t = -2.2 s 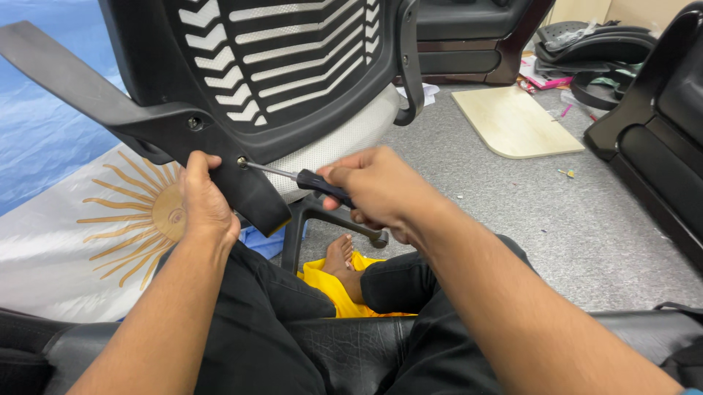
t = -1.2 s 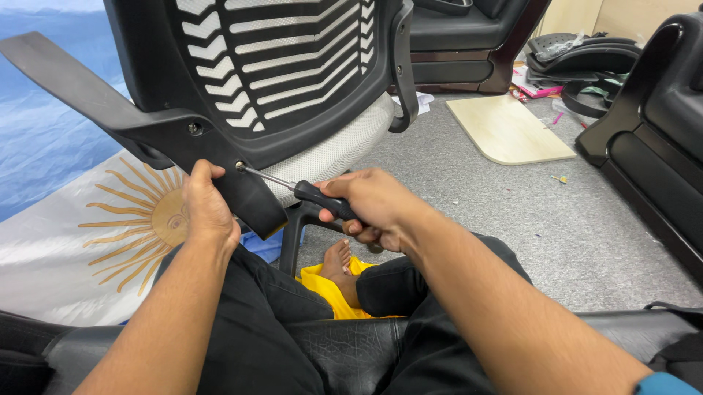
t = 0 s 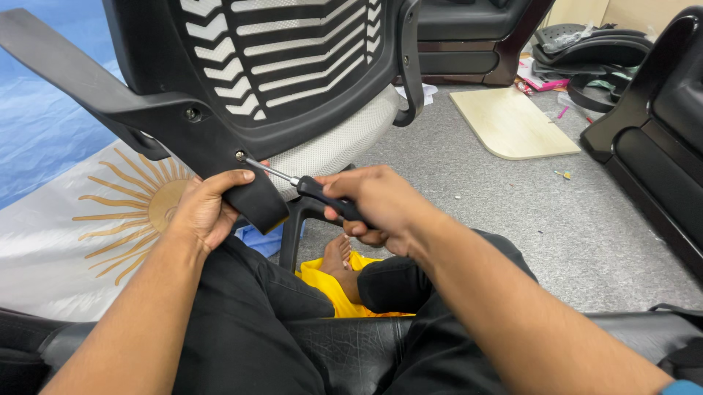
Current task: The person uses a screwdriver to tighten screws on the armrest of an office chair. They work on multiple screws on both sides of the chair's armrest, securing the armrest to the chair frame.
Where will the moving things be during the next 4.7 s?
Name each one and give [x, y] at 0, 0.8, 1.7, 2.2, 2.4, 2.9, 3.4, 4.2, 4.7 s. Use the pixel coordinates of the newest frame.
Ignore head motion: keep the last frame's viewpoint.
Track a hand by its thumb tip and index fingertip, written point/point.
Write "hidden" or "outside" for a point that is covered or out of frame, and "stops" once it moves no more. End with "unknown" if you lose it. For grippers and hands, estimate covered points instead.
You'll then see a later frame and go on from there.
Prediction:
black-handled screwdriver: [305, 185] [310, 180] [296, 188] [305, 183] [306, 176] [290, 191] [290, 190] [309, 188] [293, 193]
black and white office chair: [275, 90] [274, 88] [271, 85] [272, 86] [269, 89] [261, 91] stops
small metal screw: [241, 156] [242, 157] [235, 155] [240, 156] [237, 160] [220, 169] [218, 169] [233, 166] [221, 167]
left hand: [249, 174]/[250, 158] [203, 145]/[226, 139] [178, 133]/[214, 144] [247, 161]/[216, 144] [245, 176]/[215, 149] [171, 155]/[205, 145] [164, 150]/[205, 163] [174, 143]/[225, 153] [165, 146]/[209, 162]
right hand: [333, 189]/[314, 190] [330, 188]/[330, 176] [321, 188]/[310, 196] [327, 194]/[330, 195] [330, 178]/[328, 166] [314, 213]/[298, 183] [307, 196]/[298, 186] [327, 203]/[323, 183] [310, 206]/[298, 183]

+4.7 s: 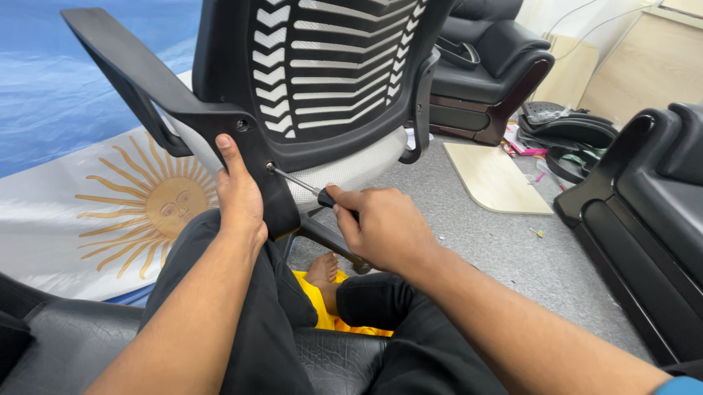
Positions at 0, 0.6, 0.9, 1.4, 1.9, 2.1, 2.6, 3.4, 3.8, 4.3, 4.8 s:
black-handled screwdriver: [325, 197] [323, 201] [322, 203] [319, 199] [310, 197] [306, 195] [303, 197] [302, 199] [299, 200] [299, 198] [308, 202]
small metal screw: [270, 166] [264, 167] [267, 167] [268, 167] [257, 165] [257, 163] [256, 161] [253, 163] [252, 163] [252, 164] [258, 161]
left hand: [220, 140]/[240, 161] [217, 141]/[236, 163] [222, 136]/[246, 151] [255, 138]/[246, 144] [245, 135]/[244, 144] [241, 133]/[241, 141] [242, 133]/[222, 149] [238, 135]/[224, 152] [238, 134]/[229, 149] [236, 134]/[236, 143] [238, 153]/[223, 158]
right hand: [339, 211]/[330, 190] [344, 199]/[328, 211] [339, 217]/[340, 218] [330, 225]/[322, 193] [326, 215]/[313, 188] [320, 216]/[308, 184] [312, 220]/[307, 186] [308, 212]/[309, 189] [303, 212]/[304, 188] [302, 210]/[307, 191] [326, 209]/[319, 201]

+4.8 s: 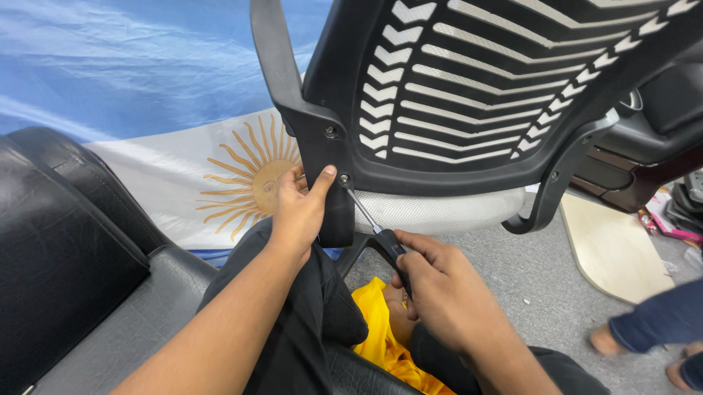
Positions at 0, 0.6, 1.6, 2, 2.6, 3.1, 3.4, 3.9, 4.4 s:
black-handled screwdriver: [384, 238] [418, 238] [416, 255] [417, 256] [413, 253] [417, 244] [416, 246] [411, 244] [423, 247]
black and white office chair: [403, 129] [409, 133] [406, 128] [416, 127] [419, 128] [421, 128] [424, 132] [418, 133] [425, 134]
small metal screw: [344, 178] [344, 178] [344, 178] [344, 178] [367, 184] [372, 184] [375, 186] [366, 187] [373, 187]
left hand: [333, 168]/[319, 165] [347, 184]/[312, 168] [349, 184]/[314, 169] [368, 195]/[339, 173] [369, 203]/[347, 173] [364, 145]/[351, 143] [382, 160]/[365, 150] [375, 162]/[359, 151] [373, 170]/[351, 155]
right hand: [401, 254]/[396, 239] [441, 262]/[412, 267] [437, 290]/[414, 293] [433, 292]/[424, 263] [425, 283]/[427, 254] [424, 271]/[431, 244] [427, 264]/[428, 237] [427, 253]/[408, 252] [450, 260]/[422, 264]

